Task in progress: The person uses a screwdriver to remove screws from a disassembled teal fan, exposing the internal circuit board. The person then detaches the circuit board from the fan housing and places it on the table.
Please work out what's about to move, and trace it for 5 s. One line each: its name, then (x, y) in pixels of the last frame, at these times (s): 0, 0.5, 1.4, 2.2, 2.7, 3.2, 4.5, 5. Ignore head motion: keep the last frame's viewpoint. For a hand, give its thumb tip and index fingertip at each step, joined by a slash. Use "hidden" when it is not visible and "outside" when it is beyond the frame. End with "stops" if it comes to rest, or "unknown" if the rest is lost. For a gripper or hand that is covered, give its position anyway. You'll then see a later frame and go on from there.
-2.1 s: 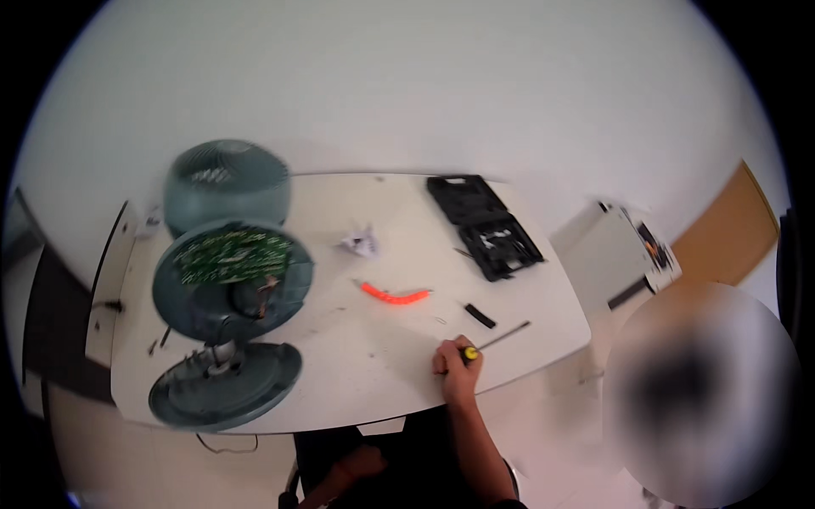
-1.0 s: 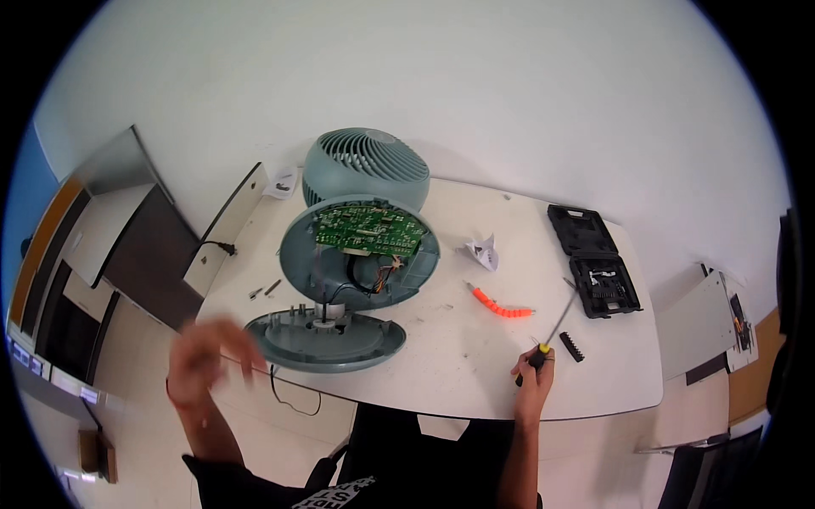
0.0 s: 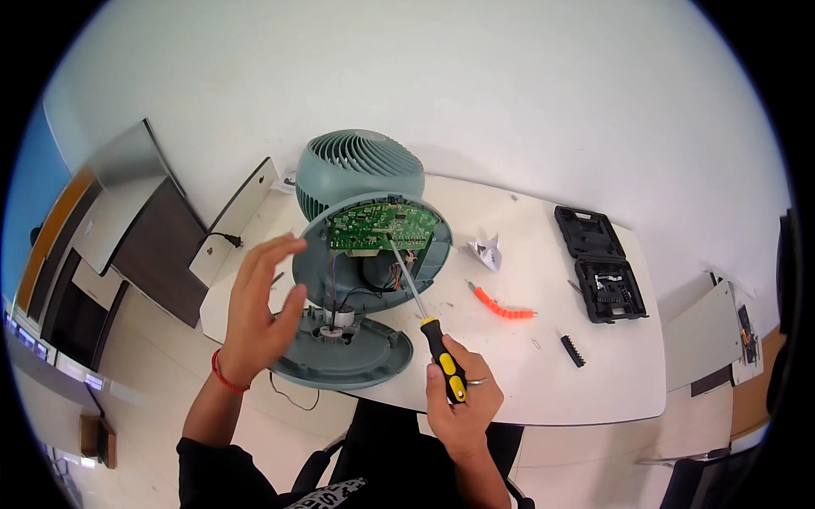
black and yellow screwdriver: (429, 324) (410, 320) (404, 320) (400, 321) (398, 320) (391, 311) (393, 321) (410, 284)
teal fan with exposed circuit board: (372, 221) (372, 221) (372, 221) (372, 221) (372, 221) (372, 221) (348, 224) (356, 217)
teal oval fan base cover: (339, 351) (339, 351) (339, 351) (339, 351) (339, 351) (339, 351) (328, 372) (339, 360)
left hand: (299, 290)/(302, 239) (398, 290)/(405, 269) (400, 300)/(402, 266) (397, 300)/(403, 268) (399, 299)/(399, 266) (391, 288)/(397, 290) (345, 196)/(359, 195) (353, 182)/(363, 185)
right hand: (431, 368)/(448, 337) (407, 367)/(424, 334) (396, 371)/(421, 332) (393, 374)/(413, 337) (394, 379)/(410, 335) (382, 374)/(395, 327) (397, 366)/(429, 339) (435, 311)/(454, 281)

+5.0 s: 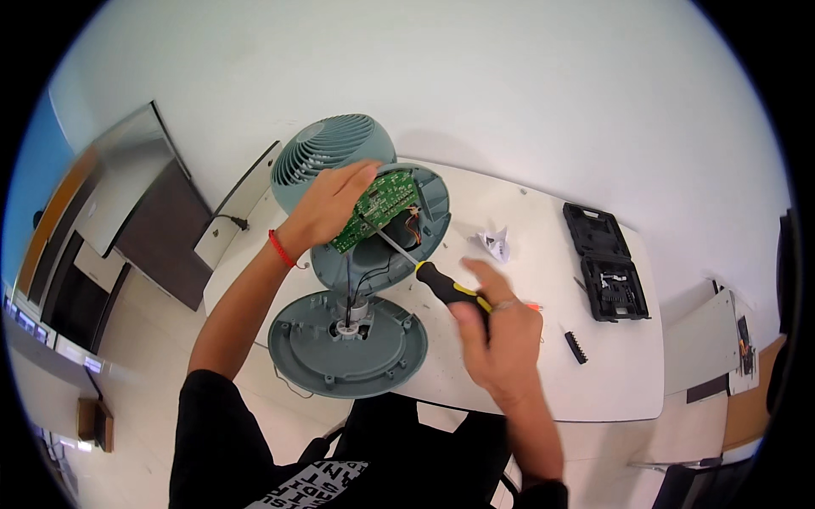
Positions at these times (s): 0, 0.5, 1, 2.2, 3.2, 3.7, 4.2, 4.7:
black and yellow screwdriver: (424, 270) (412, 279) (415, 281) (409, 281) (416, 280) (420, 282) (412, 277) (406, 277)
right hand: (449, 298)/(468, 269) (426, 316)/(438, 284) (434, 312)/(444, 282) (427, 303)/(437, 269) (425, 296)/(420, 292) (451, 287)/(418, 292) (421, 295)/(420, 292) (401, 298)/(416, 293)

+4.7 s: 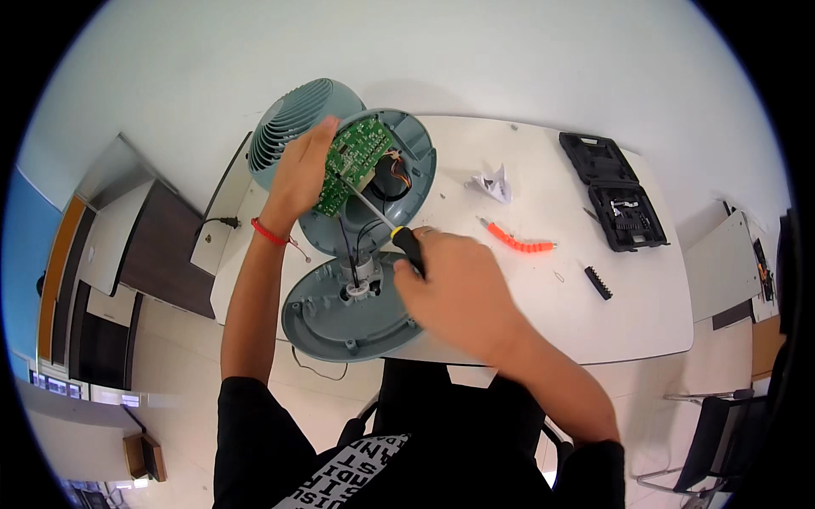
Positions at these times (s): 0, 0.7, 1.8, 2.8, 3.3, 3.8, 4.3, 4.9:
black and yellow screwdriver: (401, 235) (401, 242) (401, 206) (416, 232) (420, 246) (408, 247) (407, 245) (407, 234)
teal fan with exposed circuit board: (346, 162) (344, 161) (335, 148) (343, 154) stops
left hand: (327, 120)/(343, 134) (316, 111)/(344, 127) (312, 101)/(336, 107) (386, 237)/(419, 220) (383, 245)/(426, 224) (376, 248)/(417, 229) (376, 248)/(414, 228) (381, 235)/(407, 218)
right hand: (400, 260)/(416, 250) (403, 269)/(393, 254) (416, 218)/(416, 214) (435, 247)/(440, 236) (433, 269)/(450, 248) (421, 273)/(436, 253) (420, 273)/(435, 253) (417, 266)/(444, 239)

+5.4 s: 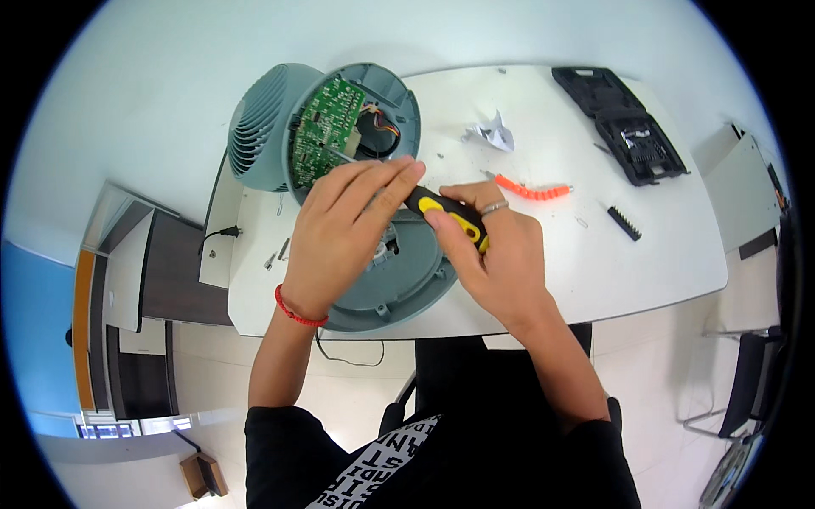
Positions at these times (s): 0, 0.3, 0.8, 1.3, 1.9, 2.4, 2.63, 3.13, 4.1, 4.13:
black and yellow screwdriver: (411, 195) (401, 181) (402, 176) (416, 172) (403, 174) (408, 176) (409, 179) (411, 181) (416, 175) (415, 174)
left hand: (386, 205)/(413, 173) (319, 166)/(279, 113) (328, 163)/(297, 115) stops
right hand: (427, 219)/(450, 198) (445, 206)/(458, 188) (449, 221)/(466, 166) (468, 216)/(482, 168) (445, 223)/(490, 163) (461, 219)/(473, 172) (468, 214)/(477, 168) (461, 223)/(491, 158) (478, 215)/(502, 152) (475, 213)/(504, 150)

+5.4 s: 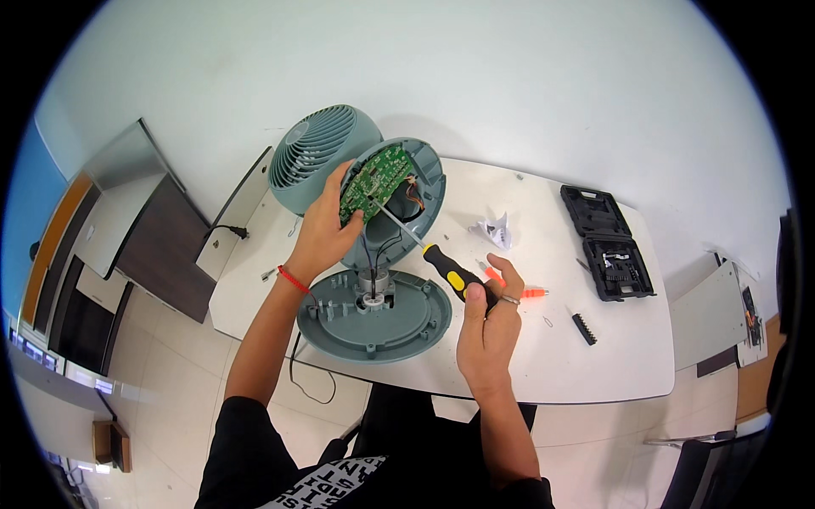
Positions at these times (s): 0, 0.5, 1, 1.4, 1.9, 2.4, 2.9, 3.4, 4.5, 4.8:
black and yellow screwdriver: (429, 252) (430, 250) (437, 249) (489, 279) (571, 371) (500, 290) (449, 244) stops
small metal screw: (371, 199) (371, 199) (377, 197) (406, 204) (501, 330) (462, 285) stops
left hand: (360, 212)/(350, 162) (360, 203)/(365, 189) (366, 200)/(367, 191) (402, 210)/(406, 201) (499, 330)/(502, 326) (373, 236)/(371, 172) (364, 185)/(364, 159) stops
right hand: (454, 310)/(500, 255) (464, 287)/(480, 260) (469, 282)/(475, 266) (524, 318)/(536, 302) (607, 385)/(621, 372) (533, 328)/(542, 308) (487, 281)/(494, 266) stops

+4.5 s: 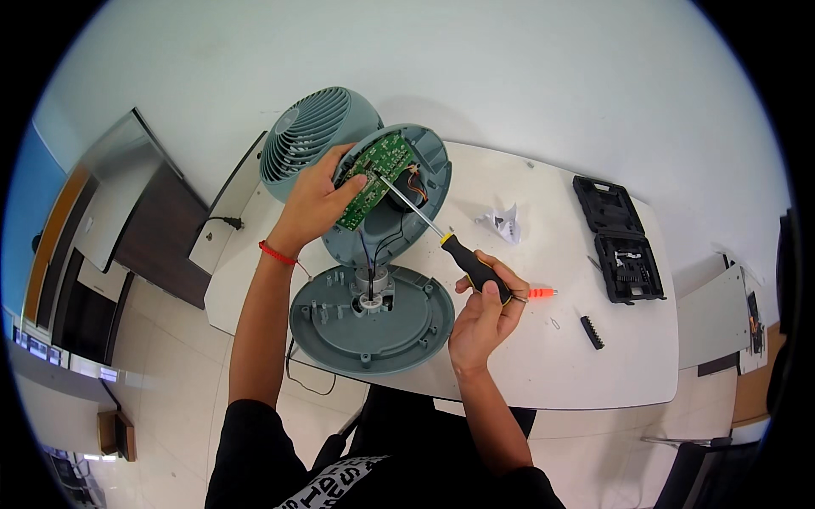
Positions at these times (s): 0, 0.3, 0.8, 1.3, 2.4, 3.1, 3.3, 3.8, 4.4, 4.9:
right hand: (491, 281)/(503, 268) (492, 279)/(501, 265) (499, 271)/(496, 263) (463, 271)/(487, 250) (483, 276)/(523, 242) (492, 268)/(521, 232) (492, 266)/(529, 228) (490, 275)/(525, 229) (490, 277)/(532, 228) (487, 272)/(534, 225)

